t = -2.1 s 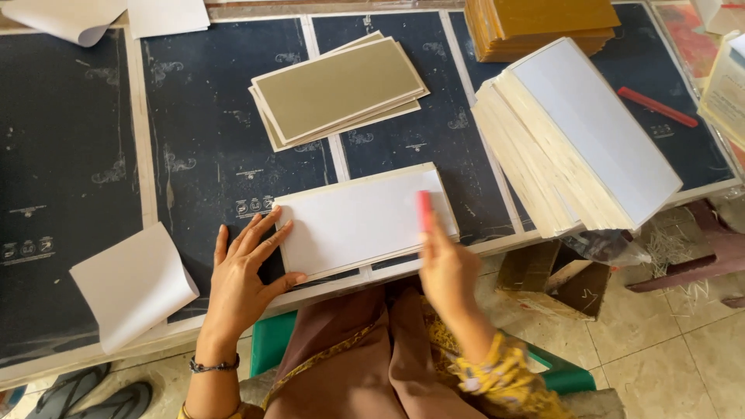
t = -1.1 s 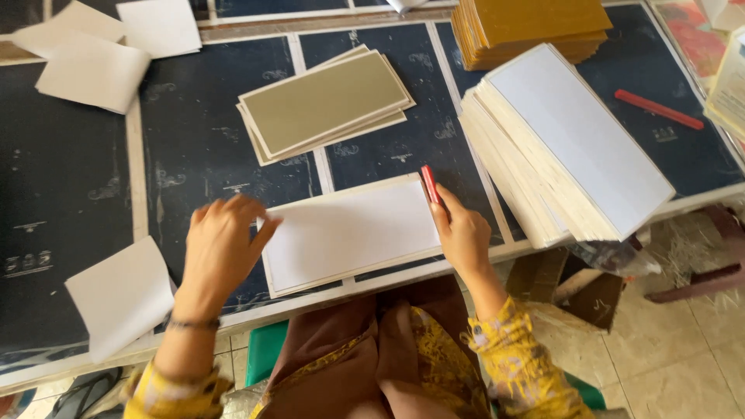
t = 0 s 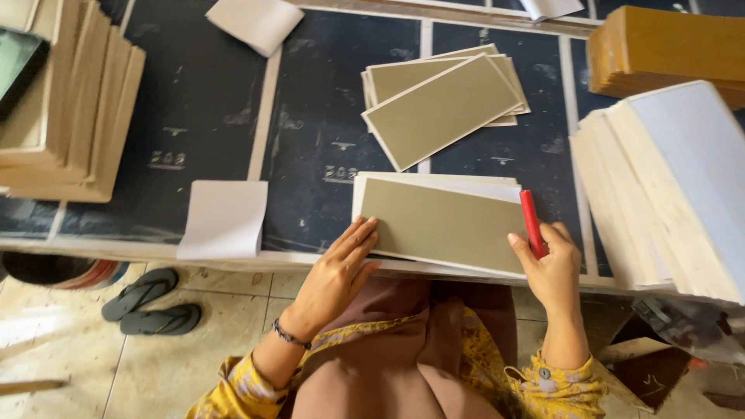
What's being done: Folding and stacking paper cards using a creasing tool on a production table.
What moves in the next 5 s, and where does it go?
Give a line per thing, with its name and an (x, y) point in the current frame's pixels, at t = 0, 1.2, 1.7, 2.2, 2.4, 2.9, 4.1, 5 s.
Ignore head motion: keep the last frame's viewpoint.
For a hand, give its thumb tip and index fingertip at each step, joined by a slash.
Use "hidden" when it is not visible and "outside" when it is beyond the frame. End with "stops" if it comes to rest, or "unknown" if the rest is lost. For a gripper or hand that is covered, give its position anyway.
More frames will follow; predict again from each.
red creasing tool: (532, 223) (475, 266) (481, 265) (500, 236) (494, 240) (570, 245) (554, 241) (530, 233)
white paper sheet: (223, 219) (377, 250) (395, 259) (493, 300) (490, 307) (444, 214) (431, 219) (430, 217)
left hand: (379, 261)/(379, 234) (376, 264)/(362, 257) (402, 275)/(382, 267) (472, 403)/(468, 340) (432, 284)/(428, 272) (350, 226)/(343, 229) (352, 234)/(352, 236) (429, 260)/(438, 252)
right hand: (513, 237)/(529, 229) (432, 272)/(436, 272) (437, 270)/(444, 268) (442, 275)/(452, 283) (448, 274)/(457, 276) (532, 248)/(539, 245) (521, 247)/(526, 250) (518, 250)/(514, 230)

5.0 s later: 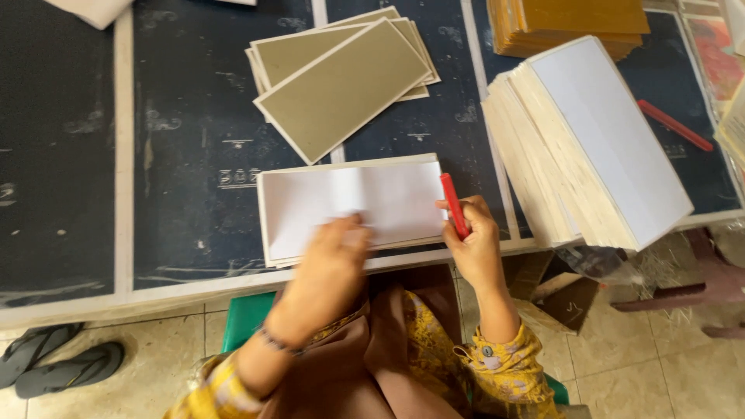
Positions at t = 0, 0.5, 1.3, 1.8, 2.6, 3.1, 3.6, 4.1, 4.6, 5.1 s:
red creasing tool: (454, 207) (460, 200) (437, 213) (403, 166) (381, 170) (448, 210) (435, 183) (436, 159) (461, 169) (465, 168)
olive card with cream border: (342, 90) (342, 90) (342, 90) (342, 90) (342, 90) (342, 90) (342, 90) (342, 90) (353, 83) (359, 127)
left hand: (358, 254)/(365, 245) (316, 232)/(292, 176) (288, 249)/(275, 193) (288, 249)/(270, 192) (290, 249)/(270, 190) (287, 249)/(277, 192) (284, 250)/(275, 192) (286, 248)/(278, 191) (345, 161)/(299, 75) (318, 190)/(285, 108)
right hand: (446, 226)/(438, 206) (449, 223)/(443, 201) (438, 239)/(443, 215) (409, 190)/(405, 165) (386, 194)/(388, 166) (443, 237)/(450, 213) (438, 204)/(440, 179) (452, 170)/(440, 154) (457, 174)/(471, 166) (462, 173)/(473, 171)

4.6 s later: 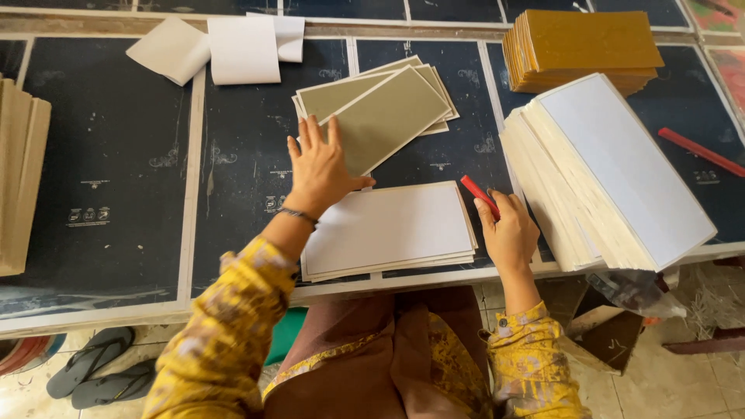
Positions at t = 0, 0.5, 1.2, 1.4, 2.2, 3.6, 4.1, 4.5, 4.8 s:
red creasing tool: (480, 197) (484, 196) (474, 212) (472, 214) (472, 215) (440, 262) (435, 239) (500, 234) (502, 225)
olive card with cream border: (378, 122) (383, 159) (381, 224) (381, 224) (381, 224) (381, 224) (381, 224) hidden hidden
white paper sheet: (170, 50) (170, 50) (170, 50) (170, 50) (170, 50) (355, 267) (457, 305) (391, 225) (393, 224)
white paper sheet: (243, 50) (243, 50) (243, 50) (243, 46) outside hidden hidden hidden hidden
left hand: (371, 189)/(332, 117) (346, 214)/(319, 145) (279, 131)/(272, 113) (248, 74)/(250, 65) outside (362, 282)/(347, 273) (399, 297)/(394, 271) (304, 250)/(299, 254) (305, 251)/(304, 256)
right hand: (476, 201)/(489, 193) (480, 200)/(492, 198) (467, 219)/(478, 215) (470, 218)/(477, 220) (471, 221)/(478, 220) (400, 265)/(407, 262) (412, 267)/(417, 273) (477, 243)/(480, 241) (482, 229)/(486, 236)

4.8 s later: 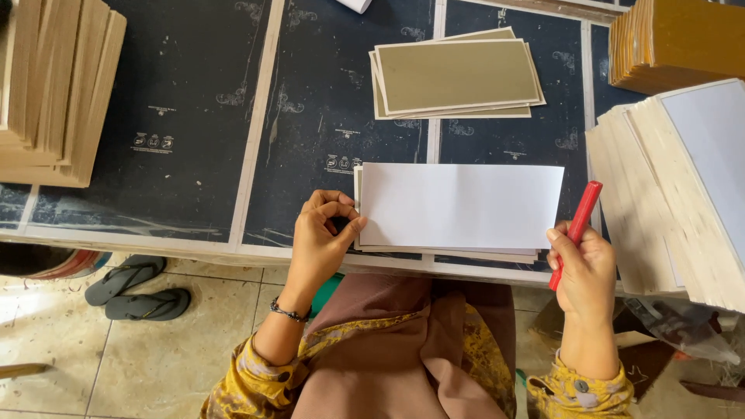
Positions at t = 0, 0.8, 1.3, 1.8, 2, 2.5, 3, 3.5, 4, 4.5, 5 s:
red creasing tool: (576, 230) (556, 208) (547, 210) (567, 225) (566, 234) (553, 234) (553, 230) (428, 225) (447, 196) (510, 192) (448, 233)
white paper sheet: (459, 207) (432, 209) (429, 212) (437, 216) (444, 221) (454, 219) (448, 215) stops
left hand: (362, 218)/(360, 223) (355, 226)/(351, 225) (356, 228)/(351, 228) (365, 227)/(356, 202) (365, 235)/(359, 204) (489, 244)/(499, 226) (407, 229)/(393, 177) (378, 247)/(378, 190) (379, 246)/(378, 189) (378, 248)/(377, 190) (405, 257)/(393, 178)
right hand: (551, 231)/(555, 238) (530, 227)/(536, 230) (529, 229)/(534, 233) (534, 243)/(543, 239) (537, 251)/(549, 238) (535, 250)/(533, 228) (535, 248)/(536, 227) (432, 247)/(429, 210) (447, 219)/(450, 182) (508, 207)/(514, 185) (449, 262)/(454, 223)

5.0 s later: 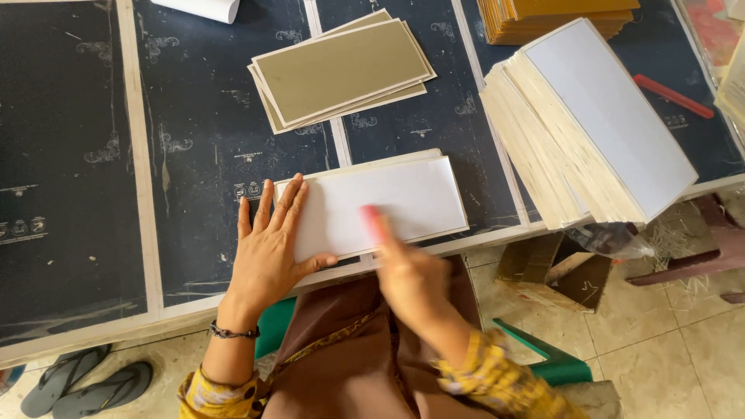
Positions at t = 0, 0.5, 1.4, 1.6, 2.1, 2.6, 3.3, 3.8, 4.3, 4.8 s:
red creasing tool: (375, 225) (333, 226) (442, 187) (445, 155) (469, 163) (459, 159) (450, 189) (486, 198) (461, 211) (479, 203)
olive card with cream border: (341, 71) (341, 71) (341, 71) (341, 71) (341, 71) (341, 71) (344, 65) (368, 200) (367, 209) (370, 210)
white paper sheet: (117, 36) (117, 36) (117, 36) (117, 36) (117, 36) (117, 36) (117, 36) (117, 36) (117, 36) (95, 32)
left hand: (341, 260)/(307, 187) (342, 281)/(295, 185) (332, 257)/(302, 181) (336, 261)/(300, 180) (335, 259)/(298, 178) (328, 256)/(297, 179) (285, 119)/(277, 100) (312, 281)/(307, 246) (307, 254)/(272, 205) (129, 78)/(118, 66)
right hand: (385, 252)/(376, 214) (354, 254)/(337, 221) (461, 200)/(448, 174) (462, 168)/(451, 143) (483, 179)/(478, 158) (473, 171)/(469, 154) (437, 200)/(447, 191) (471, 194)/(459, 191) (451, 219)/(462, 214) (454, 209)/(458, 207)

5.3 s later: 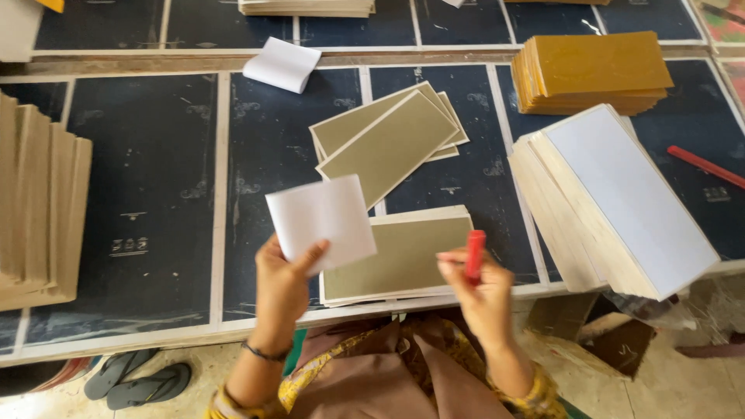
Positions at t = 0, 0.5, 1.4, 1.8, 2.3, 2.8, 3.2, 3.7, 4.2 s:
red creasing tool: (474, 256) (438, 271) (515, 263) (510, 265) (504, 260) (500, 259) (498, 257) (494, 256) (366, 259)
white paper sheet: (321, 222) (379, 261) (405, 249) (405, 254) (396, 255) (393, 256) (394, 254) stops
left hand: (334, 238)/(315, 229) (386, 283)/(369, 269) (322, 278)/(317, 279) (325, 284)/(320, 286) (325, 285)/(318, 284) (323, 285)/(319, 284) (324, 286)/(301, 276) (429, 288)/(415, 232) (341, 292)/(331, 243)
right hand: (441, 264)/(440, 257) (414, 276)/(419, 278) (485, 265)/(493, 263) (483, 267)/(488, 265) (479, 267)/(486, 262) (476, 268)/(482, 272) (477, 267)/(479, 263) (476, 270)/(474, 255) (380, 279)/(368, 255)

